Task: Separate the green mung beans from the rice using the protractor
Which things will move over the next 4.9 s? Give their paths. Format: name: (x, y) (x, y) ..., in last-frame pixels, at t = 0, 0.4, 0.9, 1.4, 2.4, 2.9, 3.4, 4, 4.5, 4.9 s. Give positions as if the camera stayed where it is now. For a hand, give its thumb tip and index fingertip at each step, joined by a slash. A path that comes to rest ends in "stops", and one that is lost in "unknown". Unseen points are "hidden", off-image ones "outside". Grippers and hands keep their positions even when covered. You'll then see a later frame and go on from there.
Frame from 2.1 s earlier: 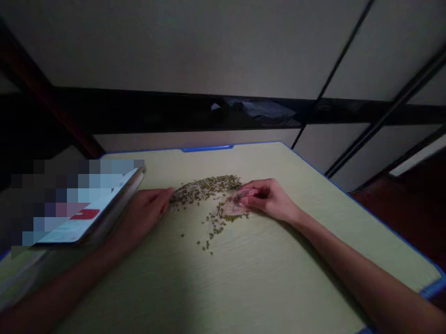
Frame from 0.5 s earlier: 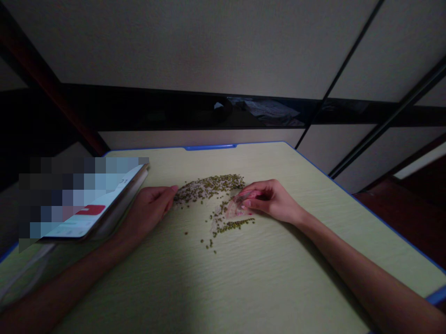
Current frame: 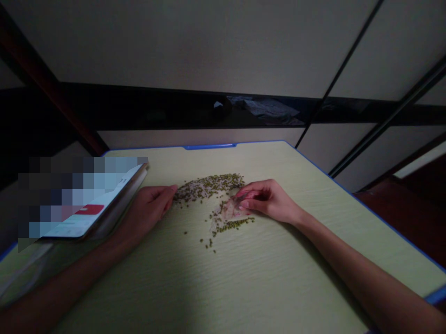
clear pink plastic protractor: (237, 208) (238, 211) (238, 214) (237, 209) (237, 210) (234, 212) (234, 217) (234, 216) (233, 214) (230, 209)
small batch of green mung beans: (234, 225) (234, 227) (234, 229) (235, 230) (235, 230) (236, 229) (235, 233) stops
right hand: (239, 207)/(234, 201) (244, 210)/(237, 203) (243, 213)/(236, 206) (242, 210)/(236, 204) (241, 211)/(234, 205) (239, 213)/(233, 207) (239, 219)/(233, 211) (238, 216)/(232, 211) (237, 215)/(230, 209) (236, 211)/(230, 206)

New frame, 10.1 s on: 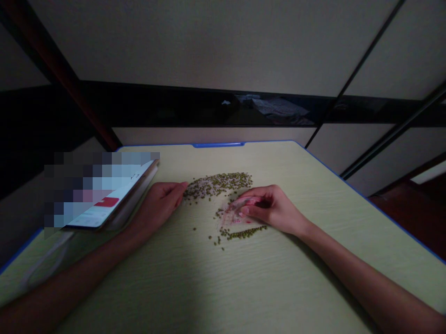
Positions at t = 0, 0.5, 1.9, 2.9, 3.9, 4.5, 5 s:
clear pink plastic protractor: (236, 212) (236, 217) (237, 217) (234, 216) (227, 213) (229, 208) (227, 208)

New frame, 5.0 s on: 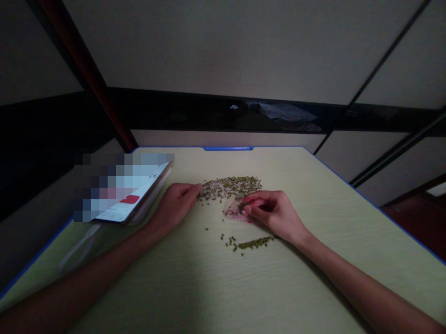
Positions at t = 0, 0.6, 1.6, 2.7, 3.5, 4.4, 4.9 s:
clear pink plastic protractor: (238, 210) (238, 212) (217, 222) (303, 218) (282, 251) (225, 269) (197, 278)
small batch of green mung beans: (252, 244) (252, 244) (238, 244) (246, 269) (247, 265) (215, 286) (199, 308)
right hand: (246, 211)/(240, 206) (246, 214)/(240, 209) (224, 224)/(218, 221) (314, 220)/(314, 214) (283, 236)/(297, 252) (224, 255)/(237, 259) (197, 277)/(210, 269)

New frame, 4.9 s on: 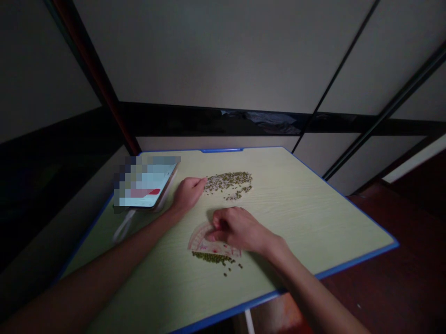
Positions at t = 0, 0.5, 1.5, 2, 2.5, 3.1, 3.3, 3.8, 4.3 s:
clear pink plastic protractor: (211, 240) (193, 270) (241, 247) (216, 256) (202, 270) (198, 298) (197, 299) (196, 305) (193, 309)
small batch of green mung beans: (214, 259) (211, 277) (213, 279) (210, 283) (207, 295) (204, 320) (203, 323) outside hidden
right hand: (210, 240)/(220, 234) (193, 269)/(192, 262) (242, 237)/(248, 238) (217, 248)/(221, 244) (206, 264)/(199, 257) (198, 295)/(193, 281) (198, 297)/(193, 286) (196, 301)/(199, 296) (195, 306)/(199, 300)

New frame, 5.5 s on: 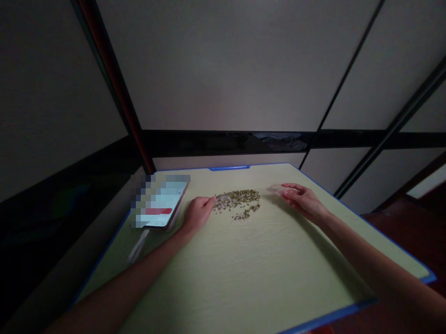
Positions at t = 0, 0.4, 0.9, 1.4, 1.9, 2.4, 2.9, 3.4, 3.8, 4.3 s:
clear pink plastic protractor: (279, 191) (280, 186) (277, 189) (274, 191) (270, 193) (266, 194) (269, 197) stops
left hand: (215, 198)/(208, 212) (215, 197)/(208, 212) (201, 189)/(198, 204) (203, 190)/(201, 204) (204, 190)/(201, 206) stops
right hand: (281, 192)/(282, 187) (283, 186)/(283, 181) (278, 189)/(278, 186) (277, 192)/(276, 187) (274, 194)/(272, 190) (269, 195)/(266, 191) (272, 199)/(268, 194) stops

